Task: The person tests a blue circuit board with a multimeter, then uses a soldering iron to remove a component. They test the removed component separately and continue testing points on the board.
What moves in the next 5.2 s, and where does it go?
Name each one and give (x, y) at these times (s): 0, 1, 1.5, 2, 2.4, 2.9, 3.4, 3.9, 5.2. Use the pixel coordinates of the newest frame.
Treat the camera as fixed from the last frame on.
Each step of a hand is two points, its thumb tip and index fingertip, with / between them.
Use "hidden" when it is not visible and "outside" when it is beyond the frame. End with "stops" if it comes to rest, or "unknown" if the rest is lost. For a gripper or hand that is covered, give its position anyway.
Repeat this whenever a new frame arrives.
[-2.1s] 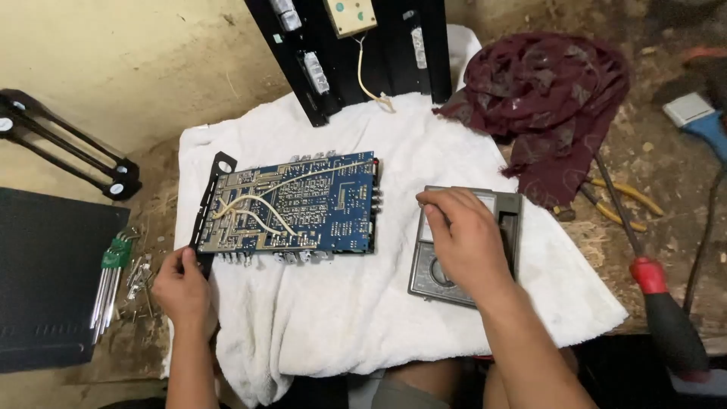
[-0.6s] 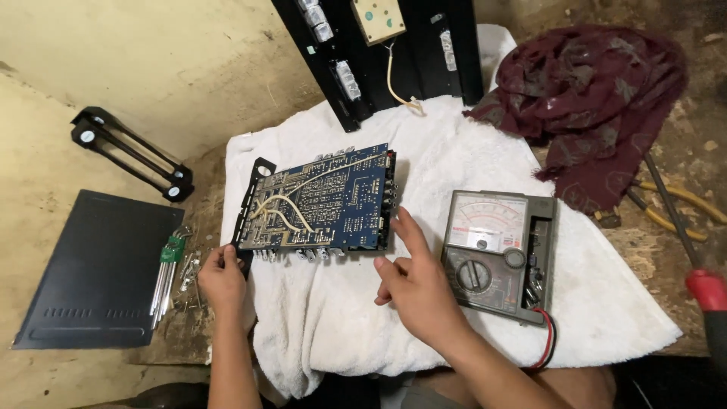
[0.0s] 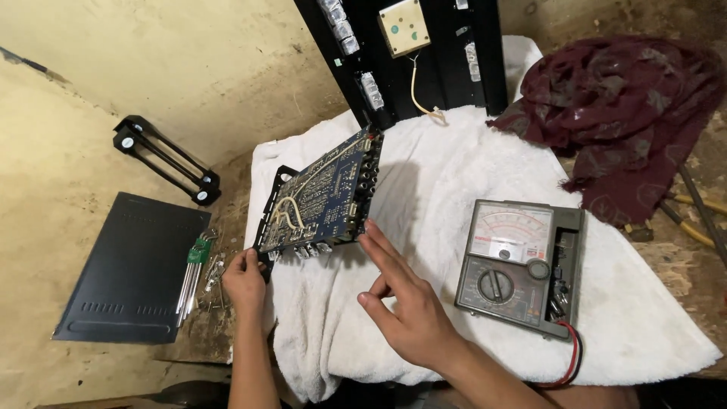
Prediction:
blue circuit board: (318, 198) (315, 196) (313, 196) (332, 196) (351, 209) (339, 214) stops
left hand: (250, 252)/(256, 252) (251, 252)/(256, 252) (251, 252)/(256, 254) (254, 249)/(260, 251) (257, 250)/(259, 245) outside/(508, 387) outside outside outside
right hand: (362, 299)/(362, 240) (351, 304)/(331, 283) (348, 304)/(329, 286) (365, 300)/(380, 224) (445, 277)/(442, 290) (533, 390)/(591, 382) (484, 402)/(475, 388) outside outside

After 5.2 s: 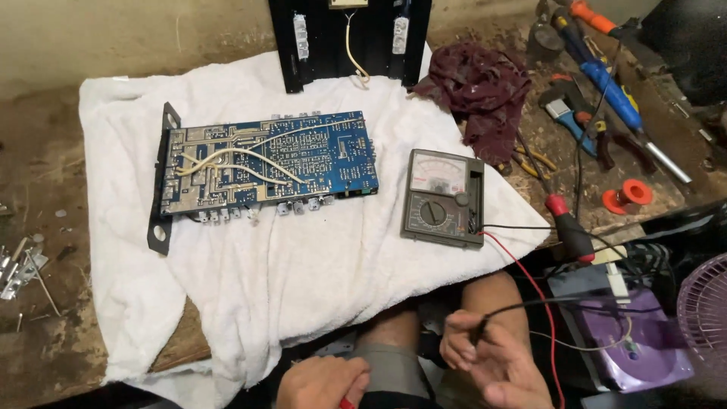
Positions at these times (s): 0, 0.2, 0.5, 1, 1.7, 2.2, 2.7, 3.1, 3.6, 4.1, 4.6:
red multimeter probe: (345, 402) (342, 401) (379, 389) (303, 359) (245, 164) (280, 190) (289, 201) stops
black multimeter probe: (482, 327) (457, 335) (420, 346) (339, 332) (360, 209) (359, 199) (353, 197) stops
left hand: (363, 367)/(366, 372) (365, 376)/(366, 367) (393, 356)/(400, 350) (308, 327)/(310, 298) (260, 160)/(263, 147) (289, 186)/(295, 174) (300, 194)/(304, 188) (301, 193)/(305, 186) (308, 196)/(305, 188) (307, 196)/(305, 189) (302, 194)/(303, 188)
right hand: (498, 387)/(454, 322) (534, 306)/(501, 342) (431, 353)/(392, 318) (416, 322)/(431, 319) (334, 195)/(336, 180) (338, 189)/(343, 185) (331, 189)/(334, 188) (331, 188)/(334, 188) (333, 188)/(335, 185) stops

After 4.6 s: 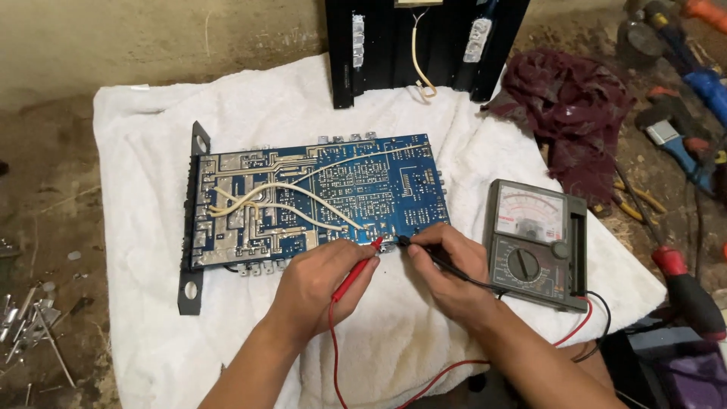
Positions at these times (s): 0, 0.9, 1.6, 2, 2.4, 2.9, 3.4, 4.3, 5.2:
black multimeter probe: (435, 259) (434, 260) (434, 259) (434, 258) (434, 259) (432, 246) (429, 245) stops
right hand: (412, 245)/(413, 244) (411, 245)/(412, 246) (412, 246)/(413, 246) (411, 244)/(409, 245) (409, 244)/(410, 242) (412, 237)/(411, 228) (408, 237)/(404, 232) stops

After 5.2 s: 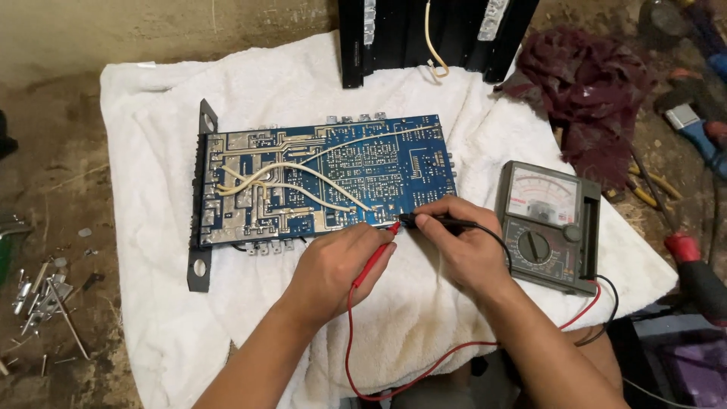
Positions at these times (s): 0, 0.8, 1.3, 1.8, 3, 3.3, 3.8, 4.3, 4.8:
red multimeter probe: (375, 257) (376, 257) (376, 256) (376, 258) (362, 252) (347, 240) (278, 199) (151, 205) (207, 238)
black multimeter probe: (440, 223) (442, 224) (443, 225) (444, 225) (446, 231) (443, 232) (443, 237) (390, 186) (337, 245)
left hand: (389, 252)/(395, 240) (390, 250)/(394, 241) (389, 252)/(395, 241) (390, 254)/(396, 243) (374, 229)/(372, 232) (362, 220)/(359, 219) (291, 186)/(287, 170) (173, 191)/(175, 189) (224, 239)/(229, 238)
right hand: (418, 216)/(413, 213) (421, 216)/(414, 216) (423, 216)/(417, 215) (424, 217)/(418, 215) (424, 223)/(423, 217) (421, 227)/(421, 219) (425, 232)/(427, 227) (371, 186)/(366, 172) (318, 238)/(314, 230)

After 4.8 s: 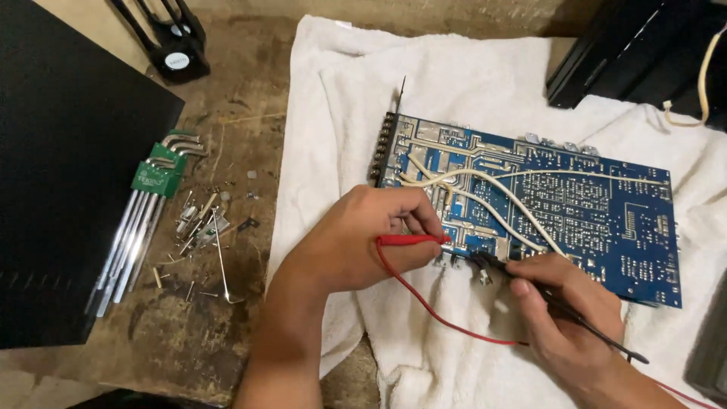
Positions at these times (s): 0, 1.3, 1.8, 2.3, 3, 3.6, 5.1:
black multimeter probe: (548, 298) (535, 296) (540, 293) (541, 295) (530, 290) (541, 292) (521, 291)
left hand: (432, 249)/(434, 248) (442, 249)/(440, 247) (443, 243)/(440, 245) (443, 248)/(443, 248) (456, 251)/(451, 251) (447, 252)/(442, 251) (454, 251)/(448, 250)
right hand: (521, 279)/(514, 266) (508, 275)/(502, 265) (510, 276)/(505, 269) (512, 275)/(507, 268) (512, 281)/(500, 267) (520, 285)/(507, 268) (504, 288)/(492, 273)

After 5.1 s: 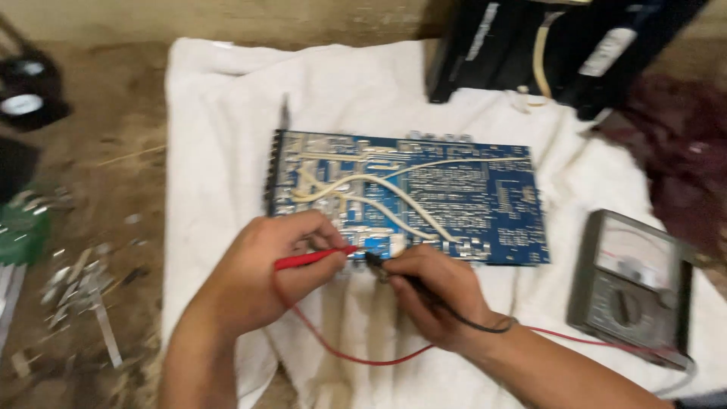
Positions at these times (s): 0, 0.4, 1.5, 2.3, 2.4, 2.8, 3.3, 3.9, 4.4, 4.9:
red multimeter probe: (314, 258) (308, 261) (257, 221) (264, 215) (266, 216) (265, 215) (271, 215) stops
black multimeter probe: (412, 282) (416, 286) (425, 291) (448, 292) (481, 272) (557, 205) (477, 216) (470, 233) (463, 266) (481, 269)
left hand: (344, 258)/(340, 258) (340, 257)/(338, 263) (264, 200)/(264, 192) (276, 202)/(273, 190) (277, 202)/(274, 190) (280, 200)/(279, 188) (287, 202)/(285, 193) (288, 204)/(282, 194) (287, 202)/(282, 193) (298, 203)/(293, 185)
right hand: (397, 282)/(386, 271) (398, 279)/(387, 270) (400, 284)/(396, 273) (428, 286)/(419, 280) (466, 268)/(451, 253) (546, 189)/(551, 186) (455, 211)/(447, 197) (444, 221)/(435, 216) (438, 257)/(427, 256) (454, 259)/(443, 260)

